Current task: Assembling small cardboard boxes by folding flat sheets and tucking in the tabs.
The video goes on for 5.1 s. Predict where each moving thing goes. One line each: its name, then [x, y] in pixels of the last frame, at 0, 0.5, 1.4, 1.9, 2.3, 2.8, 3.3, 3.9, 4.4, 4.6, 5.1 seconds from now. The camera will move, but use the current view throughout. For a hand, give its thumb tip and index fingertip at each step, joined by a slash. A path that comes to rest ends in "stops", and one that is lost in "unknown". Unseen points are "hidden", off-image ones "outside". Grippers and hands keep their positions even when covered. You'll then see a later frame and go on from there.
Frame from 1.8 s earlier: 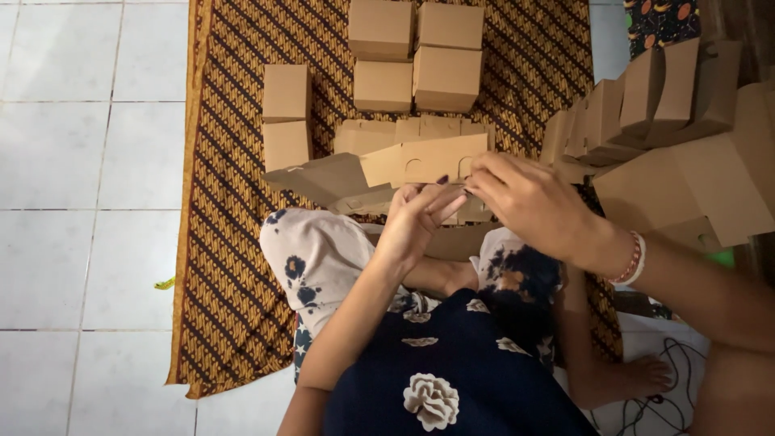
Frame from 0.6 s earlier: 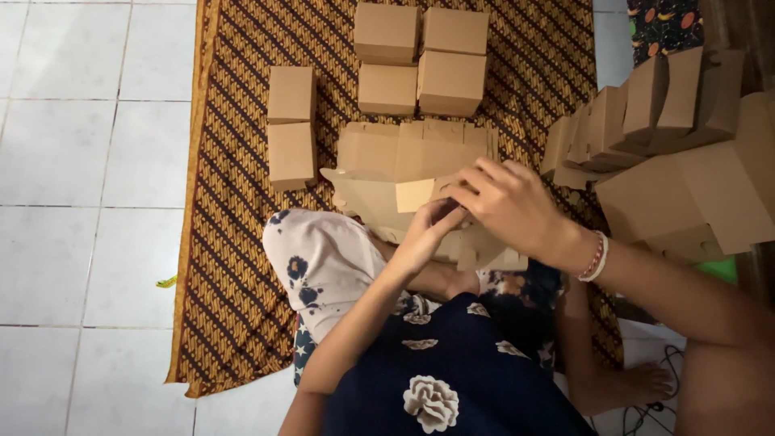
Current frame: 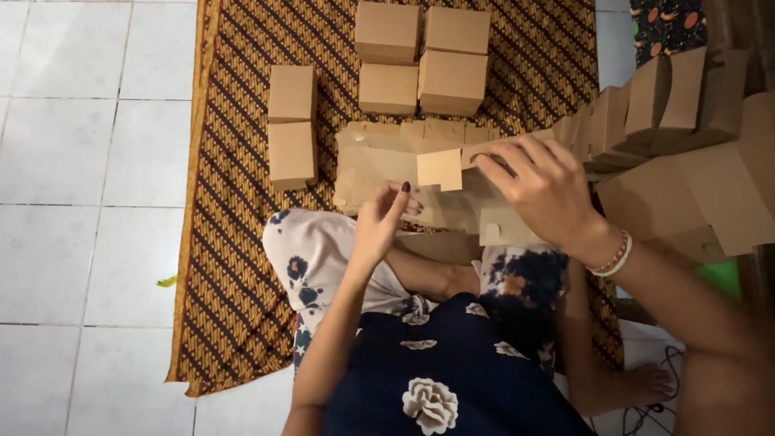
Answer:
brown cardboard fold-up box with scalloped lid: [442, 188] [441, 183] [434, 178] [426, 194] [426, 195] [425, 197] [422, 197] [421, 196] [412, 184] [408, 178] [379, 162]
left hand: [408, 188]/[414, 196] [418, 183]/[414, 182] [431, 190]/[423, 170] [438, 198]/[442, 188] [445, 193]/[442, 182] [448, 197]/[445, 188] [441, 208]/[442, 194] [425, 205]/[435, 190] [418, 191]/[418, 179] [409, 183]/[410, 174] [364, 165]/[351, 154]
right hand: [489, 153]/[484, 154] [487, 159]/[486, 158] [474, 156]/[475, 156] [458, 168]/[458, 168] [457, 168]/[457, 169] [458, 171]/[457, 173] [449, 176]/[449, 174] [445, 176]/[448, 181] [434, 192]/[427, 187] [431, 198]/[421, 184] [491, 183]/[479, 162]

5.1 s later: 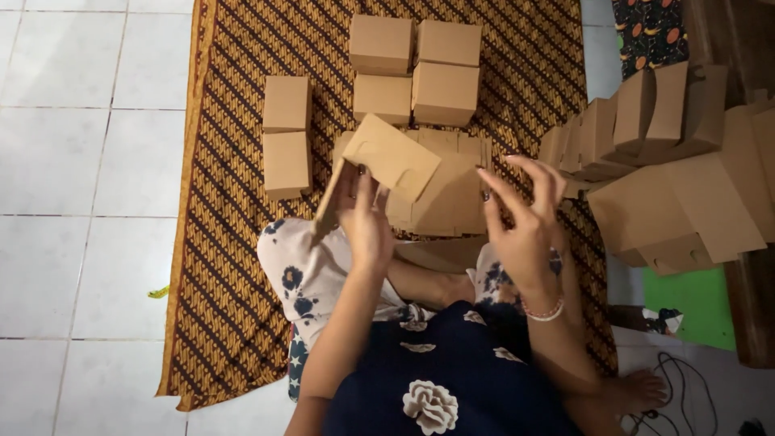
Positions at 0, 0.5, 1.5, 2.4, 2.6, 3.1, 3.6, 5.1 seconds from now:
brown cardboard fold-up box with scalloped lid: [378, 167] [395, 165] [397, 184] [415, 166] [413, 167] [409, 163] [409, 166] [411, 170]
left hand: [363, 170]/[349, 159] [333, 178]/[341, 170] [367, 195]/[374, 187] [379, 178]/[393, 187] [374, 177]/[389, 181] [371, 172]/[387, 172] [374, 175]/[388, 174] [428, 190]/[412, 171]
right hand: [488, 188]/[477, 168] [487, 187]/[500, 145] [475, 172]/[480, 179] [476, 171]/[482, 159] [472, 172]/[475, 158] [461, 178]/[450, 177] [453, 182]/[444, 185] [442, 177]/[444, 179]

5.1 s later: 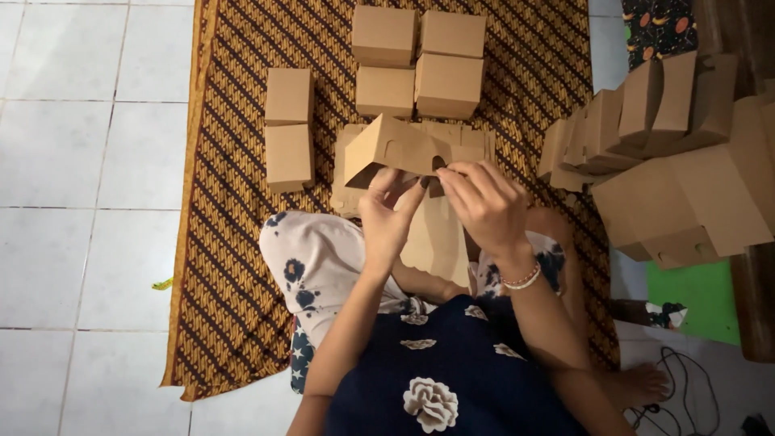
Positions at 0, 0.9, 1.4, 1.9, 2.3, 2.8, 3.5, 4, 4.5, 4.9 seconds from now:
brown cardboard fold-up box with scalloped lid: [412, 163] [417, 165] [419, 170] [420, 170] [421, 170] [421, 172] [419, 173] [414, 171] [396, 164] [377, 168]
left hand: [428, 184]/[413, 165] [439, 195]/[431, 188] [433, 184]/[434, 175] [437, 184]/[437, 175] [439, 187]/[436, 175] [435, 194]/[428, 176] [440, 193]/[431, 182] [428, 186]/[426, 181] [406, 175]/[409, 172] [389, 177]/[395, 169]
right hand: [443, 170]/[445, 173] [451, 169]/[452, 171] [454, 171]/[453, 172] [457, 170]/[456, 173] [453, 170]/[454, 172] [451, 176]/[449, 174] [452, 174]/[452, 177] [449, 177]/[447, 178] [451, 186]/[441, 173] [435, 215]/[449, 205]

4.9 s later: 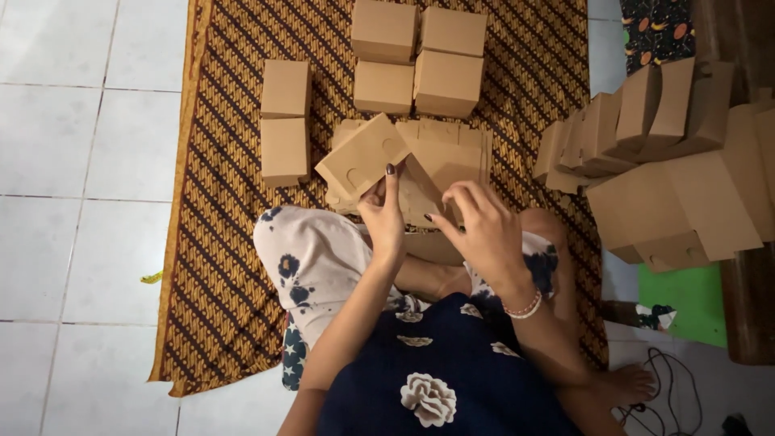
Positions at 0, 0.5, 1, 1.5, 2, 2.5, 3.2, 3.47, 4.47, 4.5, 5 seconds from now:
brown cardboard fold-up box with scalloped lid: [378, 163] [387, 168] [419, 207] [417, 188] [415, 204] [406, 204] [401, 200] [407, 196] [412, 178] [409, 177] [403, 175]
left hand: [391, 172]/[396, 165] [394, 176]/[389, 165] [423, 184]/[411, 186] [453, 209]/[456, 216] [444, 191]/[448, 190] [440, 187]/[440, 192] [437, 185]/[440, 184] [437, 185]/[440, 184] [403, 169]/[402, 170] [397, 167]/[397, 168] [340, 156]/[343, 156]
right hand: [435, 212]/[450, 202] [438, 208]/[450, 211] [438, 188]/[453, 192] [447, 170]/[461, 172] [455, 176]/[462, 176] [452, 176]/[460, 173] [453, 177]/[457, 174] [455, 174]/[456, 171] [507, 160]/[491, 130] [517, 153]/[505, 123] [492, 175]/[496, 138]

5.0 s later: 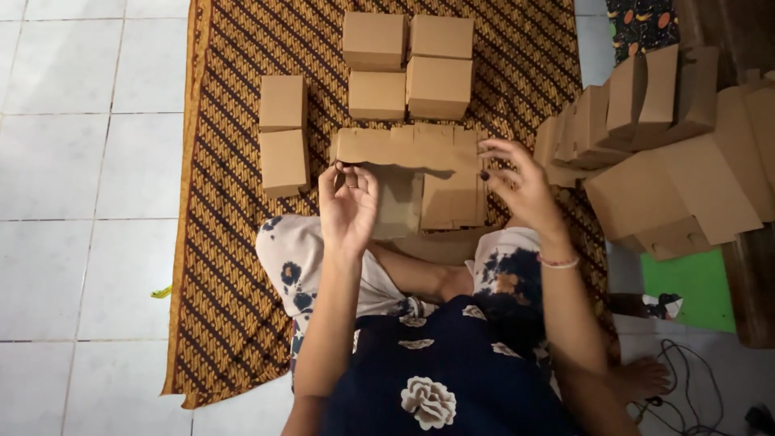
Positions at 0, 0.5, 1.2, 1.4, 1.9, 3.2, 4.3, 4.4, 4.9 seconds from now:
brown cardboard fold-up box with scalloped lid: [397, 179] [398, 185] [419, 219] [426, 223] [449, 219] [438, 210] [429, 207] stops
left hand: [335, 164]/[338, 164] [327, 171]/[330, 165] [333, 181]/[362, 190] [393, 198]/[413, 204] [445, 205]/[444, 215] [454, 217]/[453, 197] [454, 214]/[449, 193] [454, 216]/[448, 193] [460, 221]/[452, 194]
right hand: [485, 175]/[487, 138] [453, 174]/[458, 154] [481, 191]/[487, 192] [487, 192]/[485, 194] [487, 206]/[485, 207] [481, 192]/[481, 191] [470, 196]/[470, 195] [470, 196]/[471, 194] [464, 201]/[466, 200]

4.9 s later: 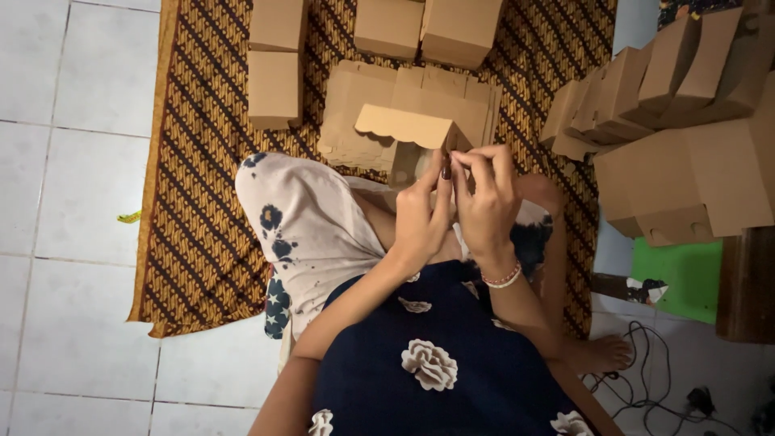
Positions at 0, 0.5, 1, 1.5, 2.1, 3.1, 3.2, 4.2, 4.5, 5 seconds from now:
brown cardboard fold-up box with scalloped lid: [415, 155] [412, 162] [443, 145] [435, 145] [430, 141] [421, 148] [416, 148] [408, 143] [397, 144] [421, 139]
left hand: [445, 178]/[441, 148] [456, 179]/[457, 150] [392, 169]/[397, 139] [336, 182]/[350, 159] [372, 192]/[356, 161] [398, 194]/[367, 153] [396, 191]/[364, 153] [402, 185]/[364, 151] [408, 188]/[362, 154] [378, 162]/[342, 130]
right hand: [453, 157]/[455, 156] [456, 156]/[466, 151] [519, 145]/[524, 145] [529, 159]/[552, 111] [521, 161]/[552, 102] [484, 177]/[484, 132] [482, 178]/[477, 136] [458, 188]/[456, 135] [431, 205]/[433, 145] [452, 186]/[447, 159]

